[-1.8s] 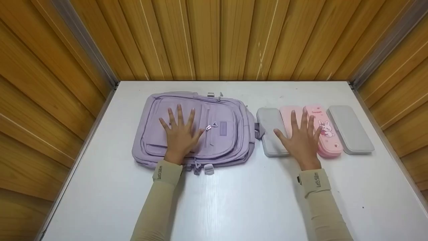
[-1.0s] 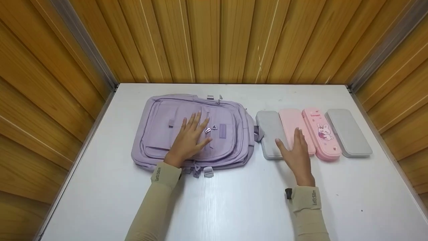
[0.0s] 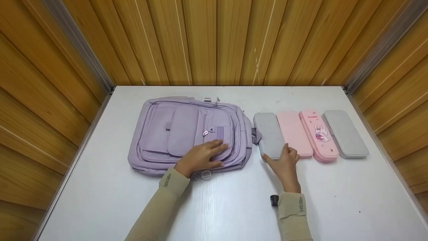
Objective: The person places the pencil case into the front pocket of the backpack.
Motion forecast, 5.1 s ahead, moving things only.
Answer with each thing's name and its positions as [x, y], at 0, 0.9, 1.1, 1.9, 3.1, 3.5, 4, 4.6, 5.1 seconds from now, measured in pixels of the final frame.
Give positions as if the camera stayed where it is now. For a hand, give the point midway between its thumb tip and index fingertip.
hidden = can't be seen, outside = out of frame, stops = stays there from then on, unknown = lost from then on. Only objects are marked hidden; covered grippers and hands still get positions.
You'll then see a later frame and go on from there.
light gray pencil case: [270, 135] [270, 135] [270, 135] [270, 135] [270, 135] [270, 134] [271, 131] [272, 126] [267, 118]
left hand: [229, 157] [232, 157] [231, 155] [218, 136] [171, 131] stops
right hand: [279, 151] [278, 153] [278, 153] [278, 153] [279, 153] [279, 152] [280, 149] [285, 144] [283, 135]

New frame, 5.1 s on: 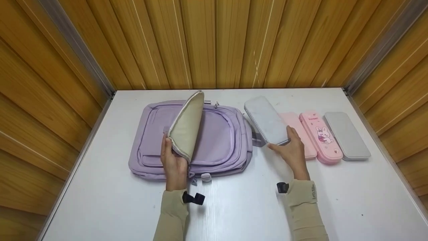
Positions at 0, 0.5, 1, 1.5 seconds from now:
light gray pencil case: [267, 121] [256, 118] [246, 116] [236, 118]
right hand: [283, 138] [275, 131] [266, 125] [257, 124]

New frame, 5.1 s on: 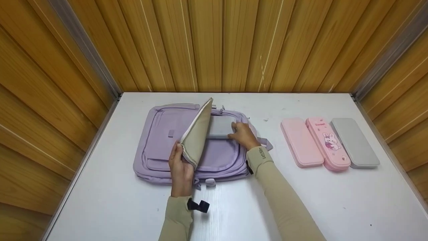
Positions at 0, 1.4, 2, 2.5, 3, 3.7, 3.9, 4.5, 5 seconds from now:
right hand: [236, 137] [221, 137] [218, 136] [218, 136] [216, 134] [234, 119] [241, 118] [270, 124] [291, 137]

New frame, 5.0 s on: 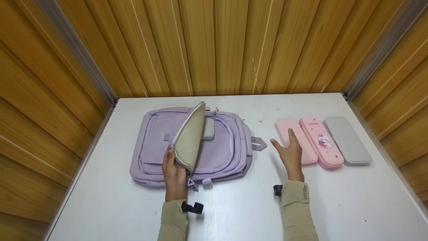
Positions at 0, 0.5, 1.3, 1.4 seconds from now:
right hand: [285, 137] [306, 147] [309, 156] [308, 156]

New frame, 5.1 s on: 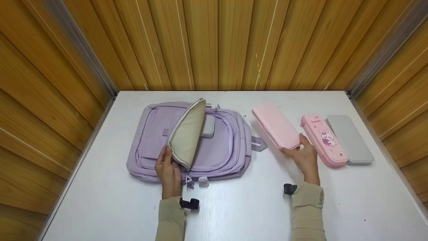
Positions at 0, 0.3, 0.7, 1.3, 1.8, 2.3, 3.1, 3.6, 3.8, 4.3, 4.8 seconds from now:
plain pink pencil case: [276, 127] [269, 123] [260, 123] [245, 125] [234, 127] [230, 126] [229, 126] [227, 125] stops
left hand: [171, 148] [171, 148] [171, 148] [171, 148] [171, 148] [172, 147] [181, 143] [185, 140] [186, 140] [189, 138] [188, 136]
right hand: [295, 143] [289, 139] [281, 138] [268, 136] [259, 134] [255, 131] [254, 129] [251, 128] [250, 128] [248, 127] [246, 127]

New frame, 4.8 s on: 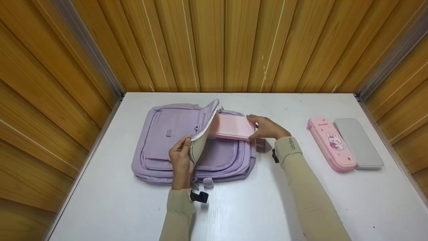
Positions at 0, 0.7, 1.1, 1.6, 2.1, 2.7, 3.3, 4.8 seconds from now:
left hand: [193, 138] [196, 137] [196, 137] [197, 137] [192, 138] [191, 130] [197, 129] [201, 132]
right hand: [252, 130] [247, 130] [246, 130] [242, 131] [247, 128] [246, 131] [249, 128] [237, 123]

